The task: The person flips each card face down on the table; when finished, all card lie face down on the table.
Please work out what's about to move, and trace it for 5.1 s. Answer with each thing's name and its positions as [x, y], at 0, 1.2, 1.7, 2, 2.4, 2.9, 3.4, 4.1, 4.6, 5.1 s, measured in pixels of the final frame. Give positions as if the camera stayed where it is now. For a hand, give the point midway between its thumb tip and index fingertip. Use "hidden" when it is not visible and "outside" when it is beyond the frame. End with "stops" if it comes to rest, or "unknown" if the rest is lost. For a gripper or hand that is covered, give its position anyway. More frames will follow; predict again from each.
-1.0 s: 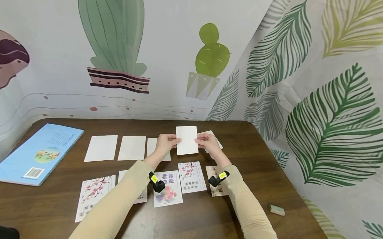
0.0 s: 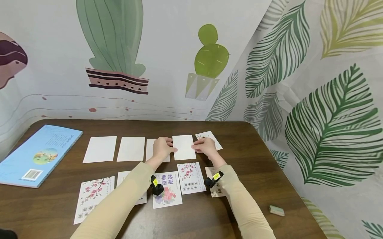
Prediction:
left hand: [175, 145] [180, 143] [198, 144] [203, 144] [208, 146] [208, 148] [207, 150] [207, 150] [206, 150] [210, 141]
right hand: [193, 145] [196, 144] [215, 140] [220, 141] [218, 141] [218, 143] [221, 144] [217, 143] [217, 142] [215, 137]

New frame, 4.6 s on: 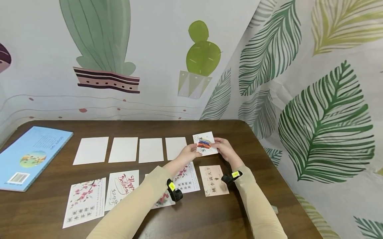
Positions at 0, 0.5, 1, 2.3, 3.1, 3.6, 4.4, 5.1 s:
card with red and blue picture: [205, 144] [203, 136] [198, 137] [196, 135] [200, 140] [201, 145] stops
left hand: [200, 149] [204, 140] [204, 137] [199, 133] [194, 137] [194, 143] stops
right hand: [211, 141] [209, 136] [204, 137] [198, 137] [209, 138] [210, 143] stops

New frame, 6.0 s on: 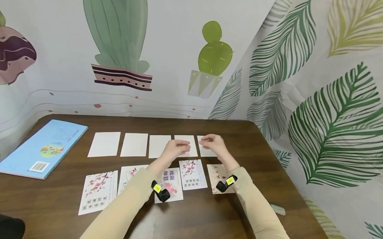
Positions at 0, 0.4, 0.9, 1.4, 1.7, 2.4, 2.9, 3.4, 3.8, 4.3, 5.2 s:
plum blossom card: [99, 191] [99, 191] [99, 191] [99, 191] [98, 191] [96, 182] [99, 177] [98, 177] [99, 175] [109, 163] [108, 163]
left hand: [190, 146] [158, 150] [112, 160] [85, 172] [82, 176] [83, 170] [83, 166] [84, 165] [85, 162] [106, 154] [110, 156]
right hand: [200, 142] [171, 155] [130, 173] [115, 182] [114, 182] [113, 175] [113, 168] [108, 174] [109, 171] [117, 160] [109, 162]

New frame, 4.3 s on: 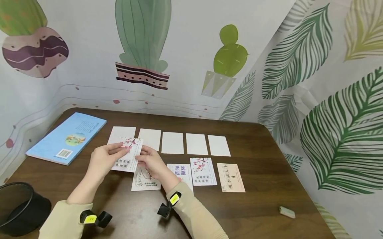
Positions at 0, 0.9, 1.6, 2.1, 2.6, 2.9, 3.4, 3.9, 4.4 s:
plum blossom card: [127, 155] [126, 154] [125, 152] [123, 154] [119, 160] [118, 163] [115, 165] stops
left hand: [125, 146] [128, 148] [119, 145] [111, 145] [110, 154] [108, 159] [105, 162] stops
right hand: [134, 153] [127, 153] [135, 151] [137, 154] [132, 160] [131, 162] [130, 164] [132, 163] [135, 161]

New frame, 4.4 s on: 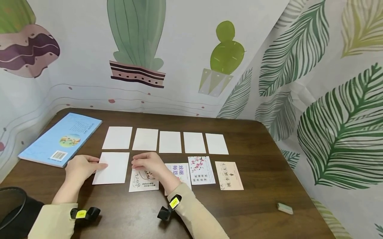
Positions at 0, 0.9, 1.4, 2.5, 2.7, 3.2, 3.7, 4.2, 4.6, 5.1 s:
Happy Birthday card: [144, 175] [144, 175] [144, 175] [145, 174] [145, 173] [146, 171] [152, 160] [150, 153] stops
left hand: [100, 165] [131, 159] [135, 161] [147, 172] [147, 171] [147, 168] [146, 152] [152, 148] [153, 146] [146, 146]
right hand: [132, 162] [161, 164] [159, 165] [160, 163] [162, 161] [155, 167] [160, 158] [157, 151] [152, 149] [150, 150]

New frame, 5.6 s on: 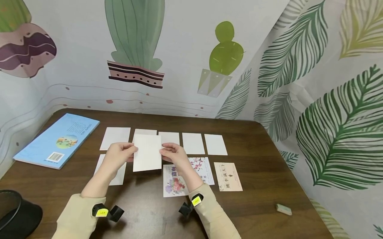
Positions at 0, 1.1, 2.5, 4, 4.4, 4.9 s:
Happy Birthday card: [147, 153] [143, 165] [140, 168] stops
bouquet card with purple lettering: [176, 181] [176, 181] [176, 181] [175, 179] [174, 174] [173, 171]
left hand: [136, 147] [131, 162] [140, 159] [173, 176] [172, 172] [166, 165]
right hand: [161, 149] [155, 162] [160, 160] [185, 157] [186, 159] [186, 162]

